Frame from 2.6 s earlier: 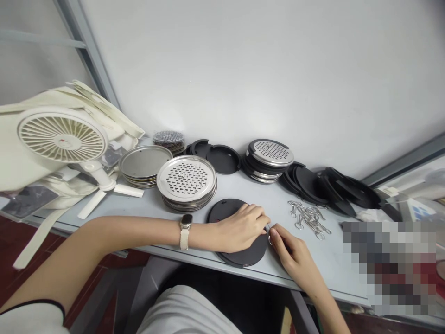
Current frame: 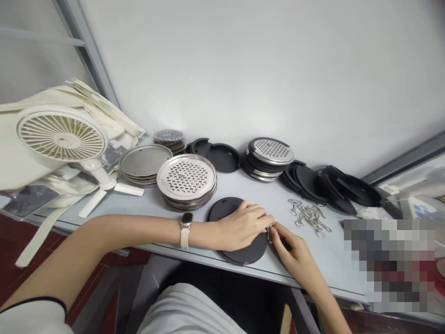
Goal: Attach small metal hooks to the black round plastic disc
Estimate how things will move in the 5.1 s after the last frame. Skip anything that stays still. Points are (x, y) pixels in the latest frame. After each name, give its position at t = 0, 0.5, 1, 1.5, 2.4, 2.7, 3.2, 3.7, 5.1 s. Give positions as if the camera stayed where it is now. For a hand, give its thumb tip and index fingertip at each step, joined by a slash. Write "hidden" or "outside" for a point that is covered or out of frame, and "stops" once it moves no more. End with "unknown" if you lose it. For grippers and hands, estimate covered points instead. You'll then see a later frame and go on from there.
right hand: (270, 231)/(273, 244) (269, 231)/(275, 245) (272, 228)/(278, 244) (278, 225)/(281, 242) (269, 231)/(275, 245) stops

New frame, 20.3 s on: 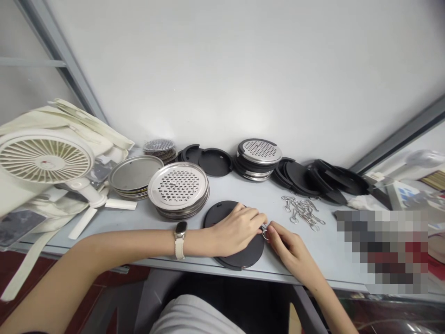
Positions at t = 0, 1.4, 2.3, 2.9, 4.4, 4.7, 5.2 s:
left hand: (259, 229)/(262, 231) (259, 229)/(263, 229) (261, 231)/(263, 222) (261, 230)/(260, 226) (261, 230)/(259, 229) (261, 230)/(259, 230) (262, 231)/(262, 227)

